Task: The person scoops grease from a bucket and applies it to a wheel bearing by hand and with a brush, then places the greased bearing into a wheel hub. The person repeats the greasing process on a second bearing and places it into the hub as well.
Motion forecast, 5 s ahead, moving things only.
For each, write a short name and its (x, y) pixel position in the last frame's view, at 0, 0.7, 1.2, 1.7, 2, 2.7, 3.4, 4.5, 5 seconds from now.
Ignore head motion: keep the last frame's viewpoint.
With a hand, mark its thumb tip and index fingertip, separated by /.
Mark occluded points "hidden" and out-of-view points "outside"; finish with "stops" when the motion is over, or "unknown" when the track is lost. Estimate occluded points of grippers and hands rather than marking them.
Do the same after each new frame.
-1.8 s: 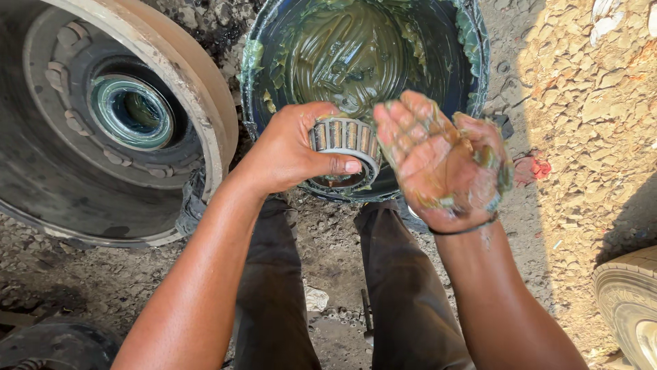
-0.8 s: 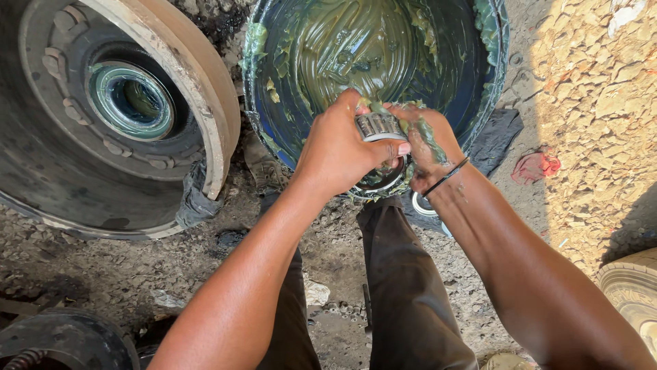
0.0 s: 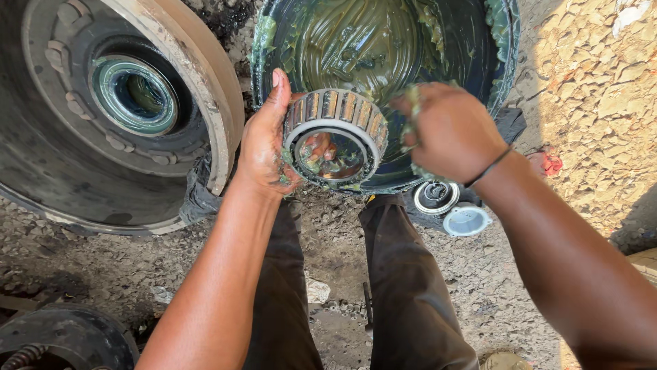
tapered roller wheel bearing: (335, 139) (344, 131) (349, 141) (362, 148) (382, 144) (345, 145) (339, 143) (342, 158) (362, 162)
left hand: (272, 74)/(321, 106) (284, 68)/(324, 98) (300, 64)/(337, 105) (335, 86)/(347, 105) (350, 92)/(354, 122) (292, 78)/(336, 96) (295, 76)/(322, 105) (302, 82)/(334, 116) (350, 93)/(356, 120)
right hand: (411, 139)/(400, 112) (394, 89)/(389, 67) (394, 77)/(379, 83) (395, 104)/(379, 115) (409, 95)/(394, 111) (444, 55)/(438, 67) (375, 96)/(367, 100) (421, 87)/(399, 103) (386, 111)/(377, 121)

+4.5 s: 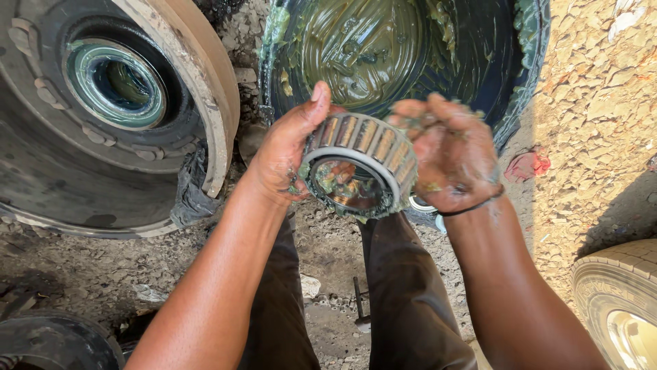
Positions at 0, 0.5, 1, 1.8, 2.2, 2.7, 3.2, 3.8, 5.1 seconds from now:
tapered roller wheel bearing: (359, 165) (375, 167) (390, 146) (297, 160) (293, 152) (332, 145) (346, 159) (360, 167) (379, 146)
left hand: (320, 81)/(351, 119) (367, 94)/(370, 123) (338, 83)/(362, 116) (232, 119)/(273, 131) (227, 114)/(273, 129) (287, 93)/(314, 104) (314, 99)/(329, 128) (339, 102)/(340, 157) (320, 71)/(337, 114)
right hand: (442, 90)/(418, 106) (402, 113)/(391, 124) (432, 88)/(389, 110) (318, 45)/(311, 33) (352, 141)/(348, 135) (380, 129)/(374, 131) (393, 124)/(389, 136) (358, 98)/(373, 139) (414, 94)/(392, 100)

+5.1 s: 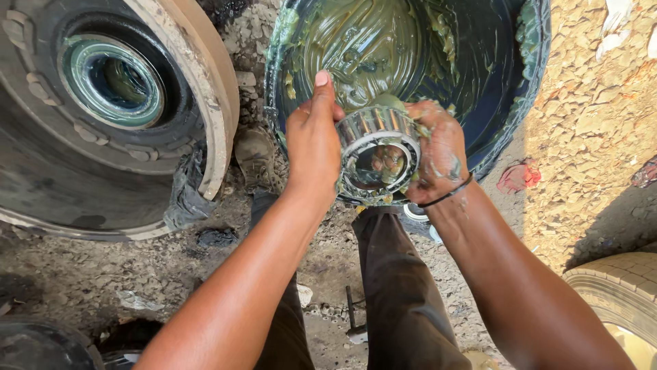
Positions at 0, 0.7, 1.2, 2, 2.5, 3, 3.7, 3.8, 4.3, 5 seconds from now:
tapered roller wheel bearing: (377, 152) (388, 167) (389, 157) (385, 157) (388, 149) (392, 156) (361, 138) (364, 146) (379, 160) (379, 154)
left hand: (320, 76)/(335, 119) (357, 97)/(373, 125) (359, 94)/(358, 135) (358, 75)/(378, 131) (360, 75)/(342, 124) (372, 72)/(375, 127) (309, 76)/(347, 101) (312, 78)/(355, 107) (340, 96)/(363, 115) (345, 75)/(361, 115)
right hand: (413, 101)/(390, 107) (402, 98)/(389, 111) (408, 99)/(391, 116) (396, 88)/(396, 77) (424, 93)/(405, 102) (461, 71)/(425, 105) (493, 112)/(465, 123) (485, 89)/(468, 108) (421, 114)/(398, 122) (458, 94)/(443, 112)

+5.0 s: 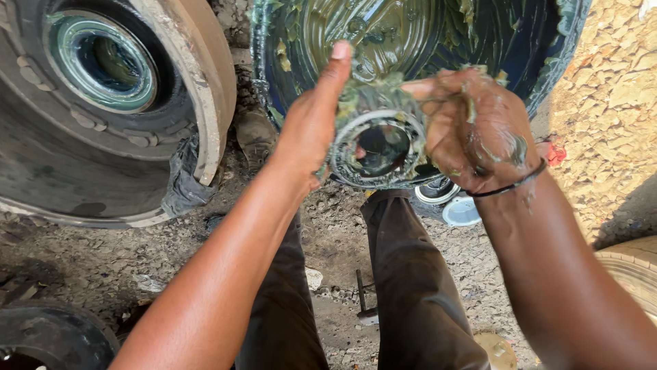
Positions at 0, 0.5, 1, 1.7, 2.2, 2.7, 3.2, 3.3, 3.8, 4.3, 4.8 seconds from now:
tapered roller wheel bearing: (376, 137) (386, 130) (380, 120) (372, 130) (394, 82) (384, 102) (383, 97) (375, 108) (387, 74) (368, 92) (379, 105)
left hand: (335, 50)/(358, 95) (333, 52)/(376, 86) (320, 58)/(335, 88) (364, 31)/(367, 82) (409, 30)/(375, 88) (400, 27)/(372, 101) (359, 27)/(353, 101) (369, 24)/(360, 100) (352, 37)/(370, 74) (302, 31)/(360, 54) (332, 44)/(380, 66)
right hand: (462, 67)/(445, 88) (430, 87)/(408, 101) (421, 54)/(400, 74) (372, 99)/(353, 45) (360, 109)/(359, 81) (395, 79)/(390, 44) (390, 88)/(389, 53) (399, 100)/(398, 64) (431, 100)/(409, 84) (496, 29)/(446, 24) (419, 33)/(388, 23)

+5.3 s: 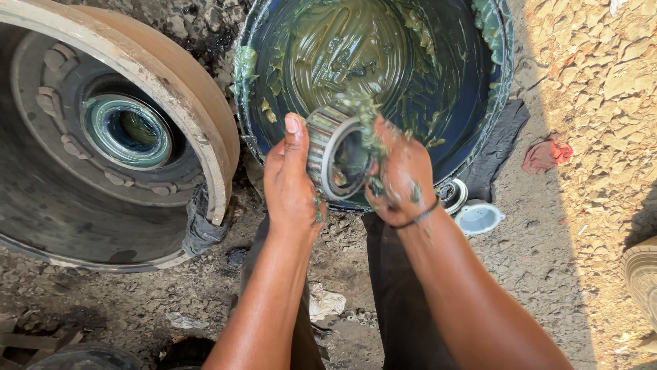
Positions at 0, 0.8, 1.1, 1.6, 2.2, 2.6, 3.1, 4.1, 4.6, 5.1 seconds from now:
tapered roller wheel bearing: (341, 152) (344, 150) (335, 143) (355, 148) (377, 144) (324, 139) (326, 158) (323, 160) (309, 153) (306, 153)
left hand: (290, 124)/(333, 130) (285, 126)/(335, 135) (287, 106)/(327, 137) (320, 120)/(334, 157) (345, 107)/(353, 150) (276, 109)/(292, 153) (297, 131)/(307, 165) (298, 142)/(299, 176) (283, 158)/(283, 187) (277, 148)/(283, 179)
right hand: (376, 115)/(356, 116) (412, 76)/(358, 83) (368, 151)/(354, 82) (352, 141)/(339, 138) (367, 122)/(355, 117) (375, 176)/(369, 175) (437, 154)/(436, 134) (454, 145)/(450, 119) (315, 44)/(318, 31) (338, 132)/(341, 134)

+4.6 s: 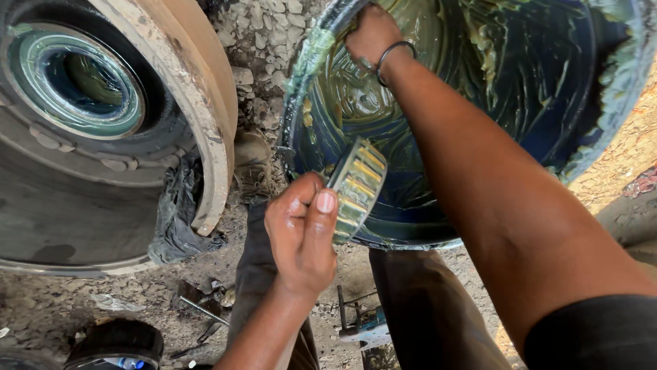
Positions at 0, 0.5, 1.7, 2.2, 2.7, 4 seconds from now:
tapered roller wheel bearing: (356, 190) (353, 190) (377, 188) (365, 208) (416, 231) (382, 184)
left hand: (326, 193)/(312, 224) (320, 180)/(314, 214) (325, 151)/(357, 168) (316, 151)/(346, 166) (360, 262)/(363, 237) (358, 140)/(385, 163)
right hand: (342, 27)/(348, 11) (351, 138)/(351, 140) (415, 198)/(419, 139) (392, 179)/(387, 156) (426, 195)/(411, 188) (405, 200)/(413, 150)

